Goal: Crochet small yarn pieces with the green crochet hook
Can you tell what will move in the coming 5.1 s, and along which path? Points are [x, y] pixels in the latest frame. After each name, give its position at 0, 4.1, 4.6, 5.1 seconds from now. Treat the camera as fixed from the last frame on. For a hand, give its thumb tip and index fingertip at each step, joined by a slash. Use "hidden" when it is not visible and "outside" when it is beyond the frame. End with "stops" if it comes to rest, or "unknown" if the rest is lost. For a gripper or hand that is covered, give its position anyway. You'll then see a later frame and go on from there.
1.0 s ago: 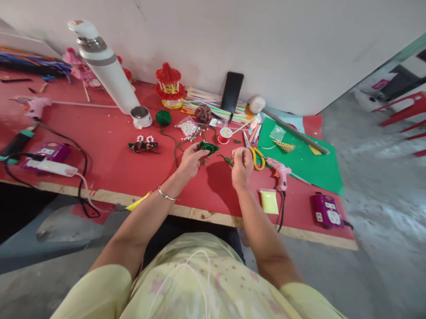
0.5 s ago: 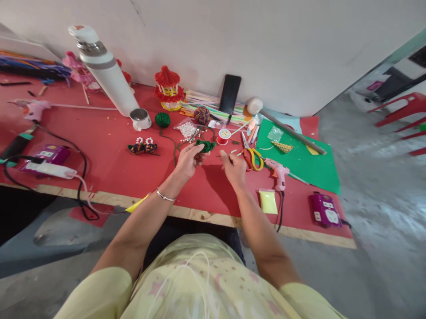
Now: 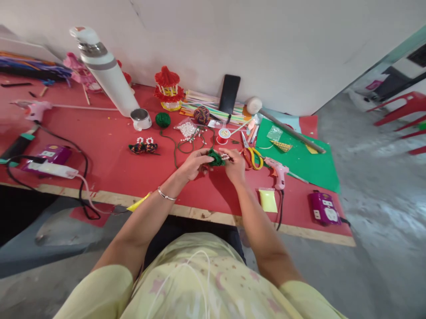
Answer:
green crocheted piece: [215, 159] [121, 150] stops
yellow packet: [138, 204] [138, 204] [147, 194] [147, 185]
left hand: [214, 160]/[216, 155] [236, 196]/[241, 190] [237, 197]/[244, 198] [218, 137]/[221, 138]
right hand: [222, 157]/[218, 150] [172, 176]/[171, 172] [153, 191]/[152, 192] [175, 178]/[175, 176]

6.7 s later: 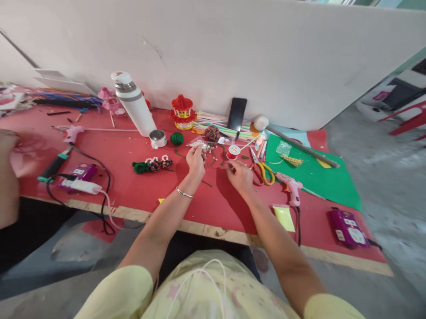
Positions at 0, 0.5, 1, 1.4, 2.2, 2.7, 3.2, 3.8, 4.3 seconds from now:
multicolored yarn ball: [212, 134] [210, 132] [206, 126] [217, 124] [213, 138] [175, 135] [167, 146] [176, 148] [176, 147]
green yarn ball: [176, 139] [176, 139] [176, 139] [176, 139] [176, 139] [176, 138] [175, 137] [208, 111] [210, 115]
left hand: [203, 145]/[203, 148] [196, 145]/[196, 146] [196, 146]/[196, 146] [198, 138]/[198, 141] [208, 132]/[211, 135] [161, 133]/[173, 135] [154, 142]/[168, 140] [162, 142]/[172, 142] [162, 142]/[172, 143]
right hand: [228, 166]/[226, 163] [209, 133]/[211, 125] [202, 130]/[204, 121] [222, 114]/[219, 117] [215, 150]/[218, 143] [207, 156]/[204, 156] [173, 143]/[173, 130] [203, 115]/[209, 105] [205, 139]/[201, 138]

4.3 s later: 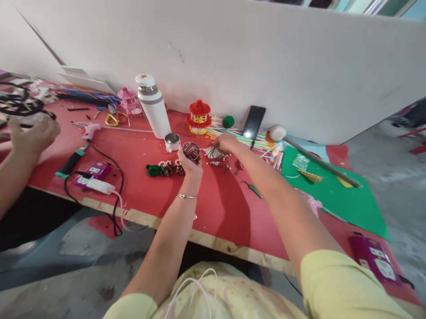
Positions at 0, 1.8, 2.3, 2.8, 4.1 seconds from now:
multicolored yarn ball: [191, 152] hidden [187, 149] [212, 152] [212, 152]
bag of white beads: [213, 153] [219, 158] [232, 156] hidden hidden
right hand: [220, 146]/[216, 144] [194, 162]/[194, 156] [212, 151]/[209, 151] [212, 160]/[212, 138] [213, 155]/[217, 141]

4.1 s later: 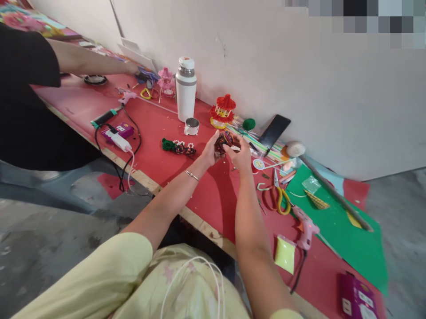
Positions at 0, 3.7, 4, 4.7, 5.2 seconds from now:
multicolored yarn ball: [225, 142] [225, 131] stops
left hand: [217, 131]/[226, 139] [221, 131]/[221, 139] [236, 158]/[236, 160] [223, 136]/[219, 143] [236, 156]/[237, 161]
right hand: [225, 145]/[232, 134] [247, 131]/[233, 135] [258, 133]/[244, 137] [222, 186]/[220, 187] [240, 169]/[238, 167]

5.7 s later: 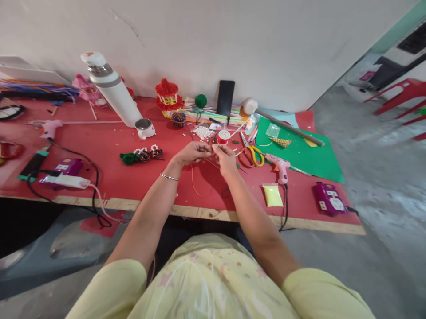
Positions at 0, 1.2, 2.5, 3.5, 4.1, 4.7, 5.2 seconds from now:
green crochet hook: hidden [230, 160] [229, 151] [222, 153] [228, 152] [221, 154] [220, 155]
left hand: [212, 155]/[211, 154] [209, 143]/[205, 146] [216, 150]/[216, 146] [203, 134]/[208, 138] [207, 138]/[209, 131] stops
right hand: [213, 144]/[211, 148] [230, 160]/[232, 158] [220, 149]/[221, 155] [209, 153]/[211, 156] [216, 156]/[215, 146] [209, 152]/[211, 157] [208, 155]/[209, 159]

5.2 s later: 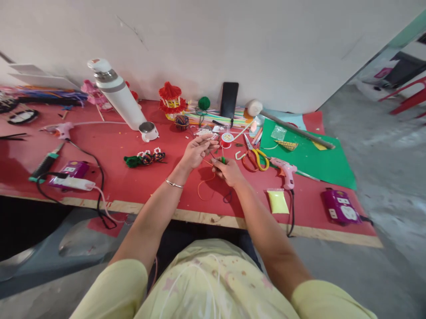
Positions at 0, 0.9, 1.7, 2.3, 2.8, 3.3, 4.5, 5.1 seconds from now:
green crochet hook: [223, 159] [230, 156] [235, 154] [237, 154] [224, 159] [226, 159] hidden [229, 154]
left hand: [211, 143]/[212, 137] [217, 152]/[221, 150] [216, 150]/[212, 158] [219, 151]/[214, 151] [217, 153]/[214, 160] [219, 153]/[217, 159] [220, 149]/[217, 149] [216, 146]/[214, 146]
right hand: [210, 159]/[211, 163] [219, 153]/[218, 158] [224, 152]/[224, 157] [226, 152]/[223, 152] [218, 163]/[216, 148] [225, 159]/[218, 153] unknown

